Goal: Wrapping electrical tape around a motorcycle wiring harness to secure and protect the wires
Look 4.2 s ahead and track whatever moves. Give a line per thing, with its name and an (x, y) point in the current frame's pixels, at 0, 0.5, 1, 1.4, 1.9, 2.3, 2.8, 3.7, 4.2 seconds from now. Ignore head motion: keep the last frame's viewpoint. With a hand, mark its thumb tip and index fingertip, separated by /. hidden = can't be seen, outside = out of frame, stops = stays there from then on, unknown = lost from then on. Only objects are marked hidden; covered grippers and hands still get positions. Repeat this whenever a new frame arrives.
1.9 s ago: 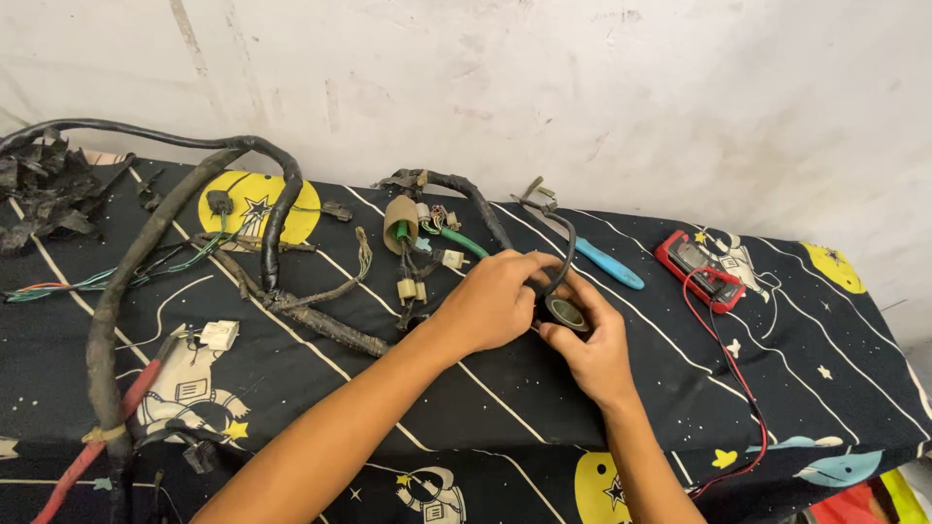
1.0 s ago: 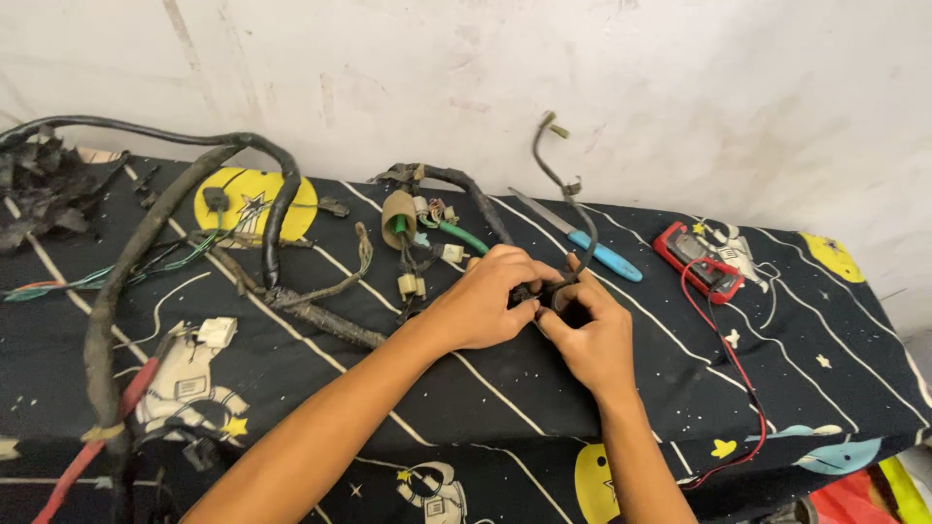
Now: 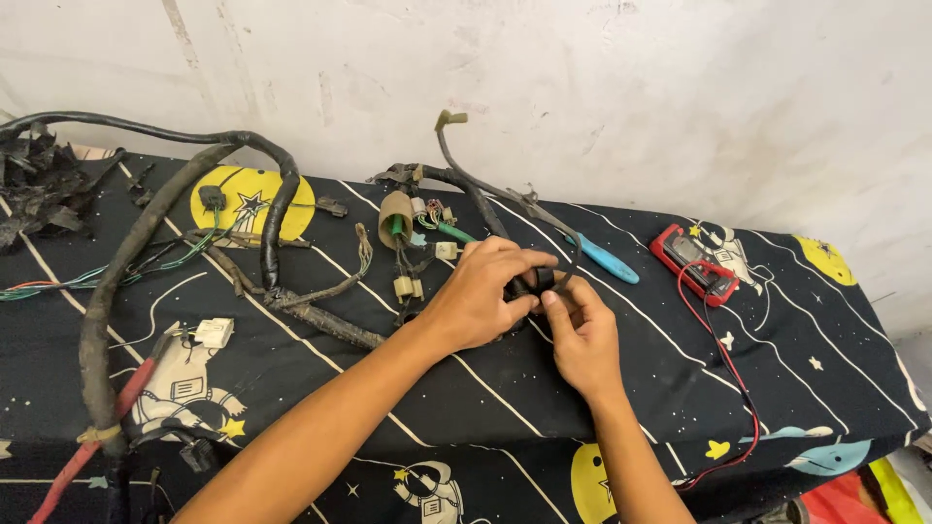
black electrical tape roll: (539, 278) (547, 274) (559, 290) (543, 290) (544, 307) (544, 314) (551, 306) (575, 298) (568, 287)
left hand: (534, 305)/(551, 261) (533, 293)/(552, 260) (529, 309)/(568, 275) (537, 272)/(534, 240) (560, 276)/(566, 264) (564, 290)/(562, 272) (554, 274)/(550, 268) (541, 306)/(555, 275) (537, 303)/(555, 267)
right hand: (545, 294)/(541, 276) (552, 287)/(549, 270) (562, 295)/(572, 258) (547, 303)/(572, 254) (516, 330)/(565, 262) (508, 324)/(577, 259) (538, 334)/(574, 272) (574, 318)/(582, 276) (579, 315)/(585, 300)

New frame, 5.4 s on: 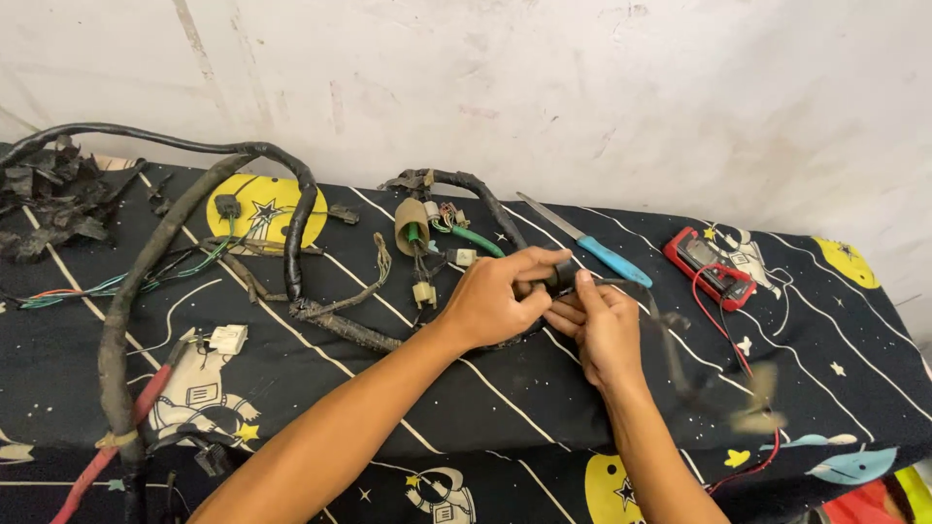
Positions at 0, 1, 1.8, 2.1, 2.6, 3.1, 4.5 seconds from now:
black electrical tape roll: (562, 274) (560, 303) (590, 294) (590, 290) (581, 279) (557, 278) (566, 285)
left hand: (542, 293)/(566, 254) (526, 284)/(550, 262) (557, 295)/(560, 301) (559, 301)/(571, 270) (561, 284)/(577, 254) (558, 289)/(562, 260) (558, 302)/(556, 276)
right hand: (581, 268)/(562, 288) (560, 277)/(584, 259) (589, 329)/(583, 265) (581, 323)/(591, 280) (569, 296)/(573, 275) (564, 288)/(566, 274) (620, 286)/(568, 258)

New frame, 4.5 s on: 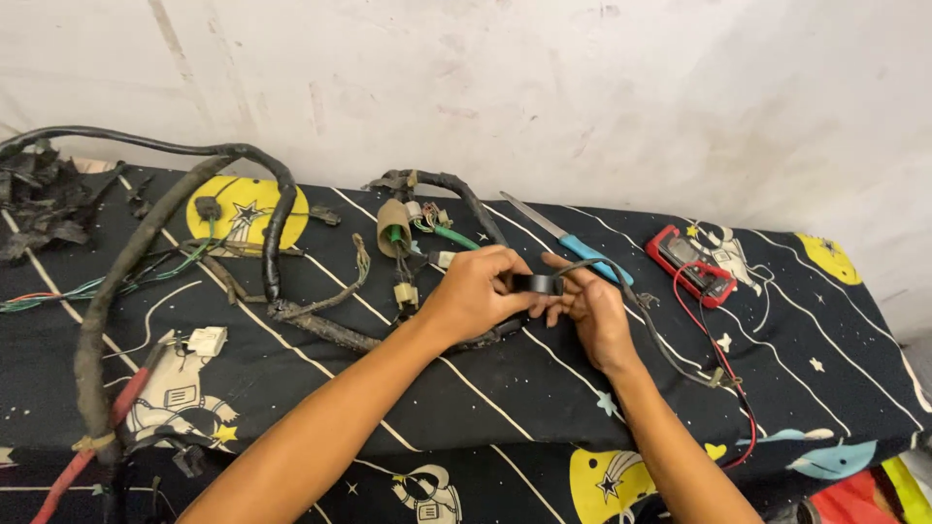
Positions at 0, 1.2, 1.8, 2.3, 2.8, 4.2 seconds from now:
black electrical tape roll: (542, 284) (566, 288) (563, 282) (567, 287) (557, 319) (557, 319)
blue-handled knife: (568, 240) (568, 240) (568, 240) (568, 240) (573, 238) (570, 310)
left hand: (534, 300)/(531, 275) (540, 302)/(535, 286) (535, 294)/(532, 291) (550, 303)/(542, 281) (554, 318)/(557, 291) (547, 319)/(542, 297)
right hand: (594, 284)/(546, 257) (578, 310)/(558, 268) (543, 299)/(557, 274) (593, 289)/(579, 264) (591, 259)/(590, 243) (561, 336)/(572, 331)

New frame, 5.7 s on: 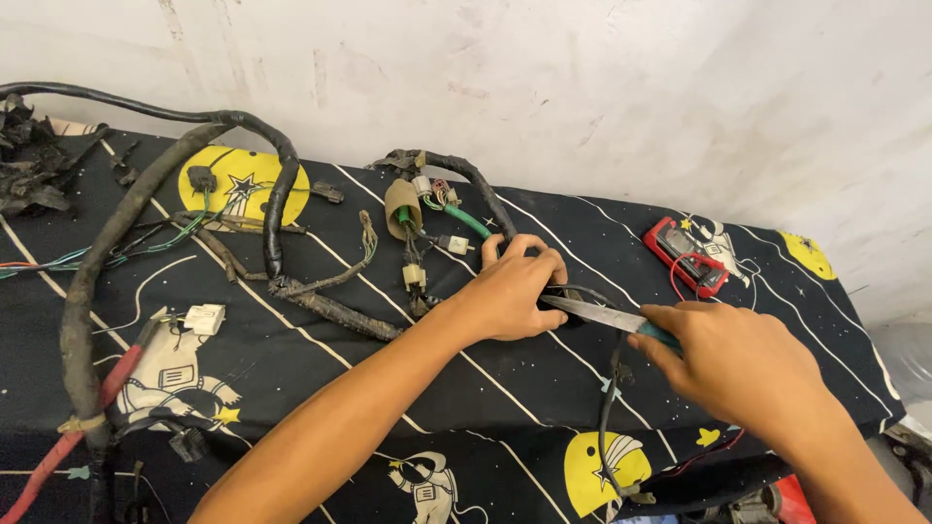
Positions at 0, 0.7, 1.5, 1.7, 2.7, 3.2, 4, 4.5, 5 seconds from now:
black electrical tape roll: (572, 306) (572, 306) (572, 306) (572, 306) (605, 283) (613, 289) stops
blue-handled knife: (629, 323) (628, 329) (689, 362) (772, 295) (620, 280) (608, 221) (601, 221) (582, 241) (579, 241)
left hand: (566, 323)/(557, 287) (567, 319)/(564, 286) (568, 328)/(562, 286) (569, 327)/(561, 288) (546, 291)/(559, 281) (554, 290)/(552, 272) (558, 282)/(550, 273) stops
right hand: (637, 344)/(646, 320) (628, 350)/(654, 329) (691, 383)/(717, 365) (749, 310)/(773, 318) (596, 292)/(599, 278) (600, 238)/(610, 219) (594, 236)/(600, 230) (592, 248)/(584, 237) (587, 242)/(581, 231)

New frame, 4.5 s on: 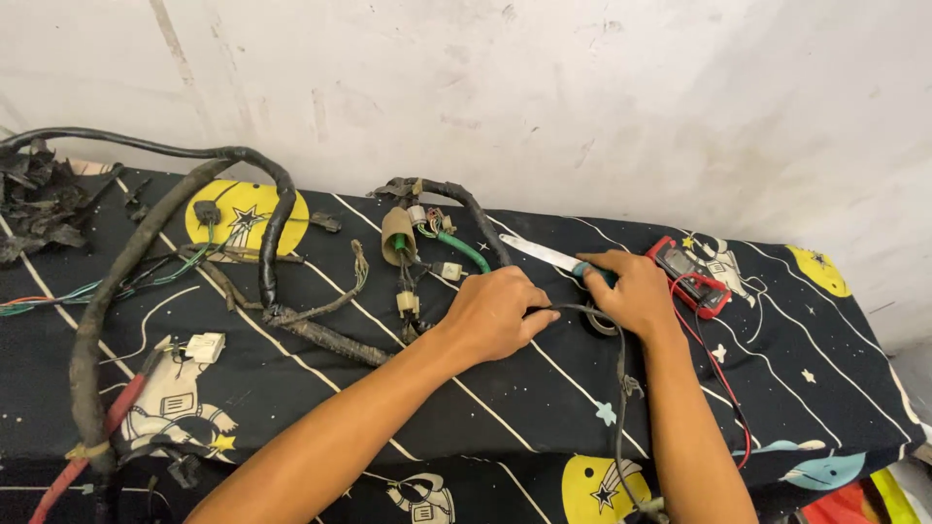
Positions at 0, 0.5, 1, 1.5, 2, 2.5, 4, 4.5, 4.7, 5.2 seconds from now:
motorcycle wiring harness: (332, 339) (330, 338) (327, 337) (328, 332) (329, 335) (331, 332) (330, 335) (334, 336) (312, 318) (269, 172)
left hand: (550, 315)/(546, 306) (552, 312)/(548, 304) (535, 290)/(548, 279) (522, 297)/(539, 289) (535, 302)/(539, 299) (524, 275)/(534, 277) (547, 323)/(532, 301) (491, 365)/(479, 332) (485, 343)/(475, 313) (472, 233)/(436, 205)
right hand: (584, 272)/(577, 261) (580, 266)/(575, 254) (582, 264)/(581, 252) (582, 261)/(581, 255) (582, 262)/(580, 256) (612, 258)/(593, 252) (569, 233)/(561, 235) (549, 260)/(550, 274) (538, 293)/(535, 263) (490, 256)/(502, 216)

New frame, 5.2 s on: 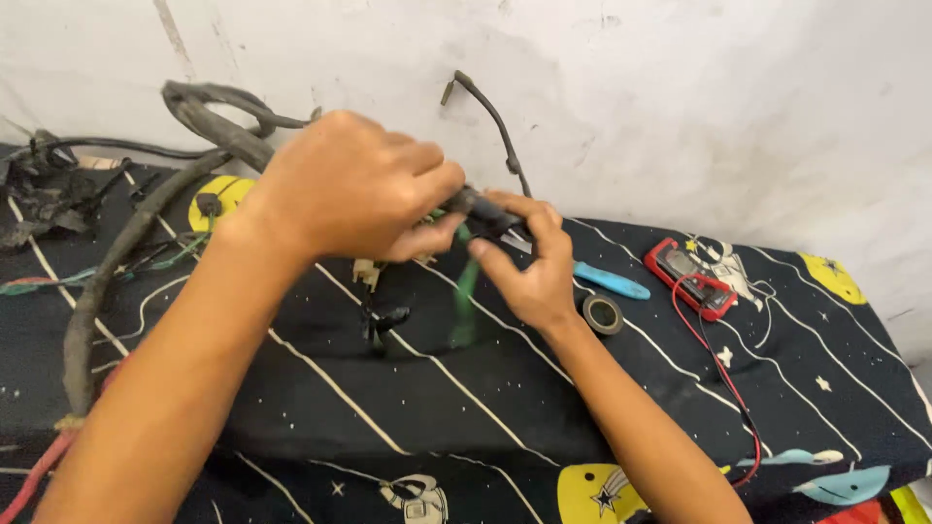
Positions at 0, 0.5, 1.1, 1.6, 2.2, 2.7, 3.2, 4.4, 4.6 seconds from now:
black electrical tape roll: (601, 314) (601, 314) (601, 314) (601, 314) (601, 314) (601, 314) (601, 314) (506, 173) (507, 169)
motorcycle wiring harness: (255, 151) (394, 126) (304, 143) (284, 157) (355, 168) (391, 150) (370, 178) (386, 161) (392, 172)
left hand: (456, 215)/(419, 187) (448, 186)/(428, 192) (331, 145)/(322, 93) (292, 159)/(308, 110) (311, 130)/(380, 149) (325, 118)/(322, 81) (295, 111)/(345, 98) (343, 136)/(334, 130) (375, 151)/(378, 132)
right hand: (478, 244)/(490, 204) (534, 200)/(530, 190) (445, 261)/(457, 245) (387, 296)/(394, 281) (439, 285)/(460, 285) (512, 243)/(502, 250) (532, 286)/(495, 262) (513, 202)/(500, 186) (529, 199)/(506, 183)

